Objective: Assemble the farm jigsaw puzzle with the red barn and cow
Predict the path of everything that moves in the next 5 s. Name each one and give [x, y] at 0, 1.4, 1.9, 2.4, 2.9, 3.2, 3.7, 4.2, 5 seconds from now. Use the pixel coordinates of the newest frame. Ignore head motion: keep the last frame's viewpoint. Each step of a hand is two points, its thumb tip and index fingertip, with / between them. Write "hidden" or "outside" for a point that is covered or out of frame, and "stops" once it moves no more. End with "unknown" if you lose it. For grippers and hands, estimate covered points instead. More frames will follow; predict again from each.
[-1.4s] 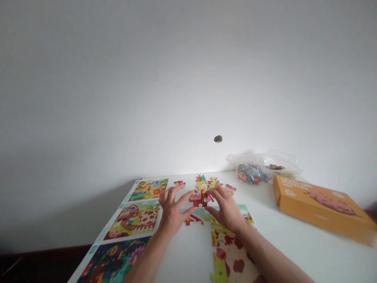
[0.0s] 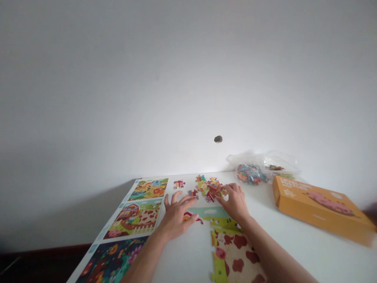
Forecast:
red puzzle piece with purple and orange patch: [193, 193] [192, 193] [189, 193] [188, 194] [188, 194] [188, 194] [188, 194] [183, 195] [182, 193]
red puzzle piece with white stripes: [211, 195] [206, 198] [202, 201] [200, 201] [200, 201] [200, 201] [199, 201] [192, 195] [191, 197]
pink and green puzzle piece: [224, 190] [230, 189] [230, 189] [226, 190] [227, 192] [228, 192] [231, 192] [234, 192] [234, 193]
left hand: [195, 216]/[197, 199] [192, 208]/[196, 198] [196, 213]/[199, 205] [194, 214]/[198, 204] [193, 215]/[198, 204] [193, 214]/[196, 205] [194, 212]/[198, 202] [191, 208]/[193, 200] [189, 204]/[188, 198]
right hand: [219, 198]/[220, 190] [211, 206]/[209, 197] [209, 211]/[204, 198] [225, 194]/[227, 189] [226, 194]/[230, 185] [221, 199]/[218, 192] [223, 199]/[214, 193] [209, 206]/[208, 198] [211, 203]/[211, 198]

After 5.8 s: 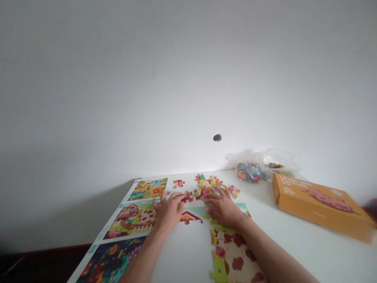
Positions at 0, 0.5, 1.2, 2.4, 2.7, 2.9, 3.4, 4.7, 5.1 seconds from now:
red puzzle piece with white barn window: [179, 183] [179, 183] [179, 184] [198, 198] stops
left hand: [180, 201]/[186, 197] [179, 202]/[185, 199] [174, 197]/[173, 184] [192, 205]/[193, 193] stops
right hand: [206, 209]/[204, 206] [190, 188]/[194, 184] [181, 182]/[181, 174] [208, 211]/[205, 193] stops

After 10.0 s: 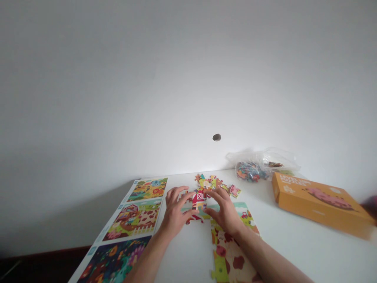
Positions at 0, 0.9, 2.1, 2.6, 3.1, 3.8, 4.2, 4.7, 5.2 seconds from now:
red puzzle piece with white barn window: [200, 200] [200, 205] [200, 212] [200, 209] [200, 203] [174, 220] [176, 226] [173, 229] [173, 228]
left hand: [194, 207]/[194, 194] [167, 193]/[176, 192] unknown
right hand: [206, 209]/[205, 194] [206, 218]/[206, 203] [209, 229]/[207, 209] [207, 225]/[206, 207] [206, 213]/[205, 199] [207, 212]/[206, 192] stops

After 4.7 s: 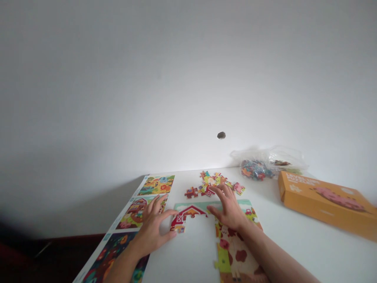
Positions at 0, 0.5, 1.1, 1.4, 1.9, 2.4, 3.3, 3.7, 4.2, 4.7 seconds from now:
left hand: [171, 230]/[176, 213] [173, 231]/[179, 212] [176, 228]/[180, 212] stops
right hand: [211, 207]/[210, 189] [211, 206]/[209, 189] [210, 206]/[209, 189] [210, 206]/[209, 189] [210, 206]/[208, 189] [210, 205]/[208, 189] [210, 206]/[209, 189] [210, 206]/[208, 189] [210, 206]/[208, 191] [210, 215]/[208, 209]

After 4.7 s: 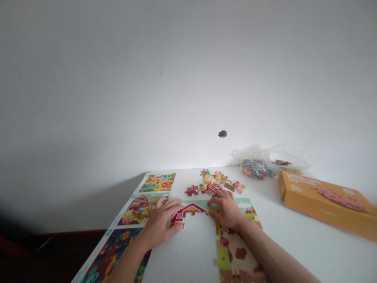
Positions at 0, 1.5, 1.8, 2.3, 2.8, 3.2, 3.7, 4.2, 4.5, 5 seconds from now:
red puzzle piece with purple and orange patch: [191, 190] [190, 189] [200, 194] [203, 195] [200, 195] [200, 195] [200, 194] [200, 194] [200, 195] [205, 190]
left hand: [179, 225]/[184, 209] [187, 190]/[191, 181] [199, 196]/[199, 185] [200, 204]/[201, 191] [195, 201]/[197, 191] [195, 201]/[198, 190] [195, 202]/[198, 191] [194, 202]/[197, 190] [194, 203]/[197, 190] [191, 197]/[195, 186]
right hand: [211, 213]/[208, 207] [211, 211]/[207, 203] [210, 206]/[207, 184] [207, 204]/[208, 190] [210, 203]/[207, 189] [210, 202]/[208, 188] [210, 203]/[208, 191] [210, 203]/[208, 191] [210, 204]/[208, 192] [213, 199]/[213, 188]

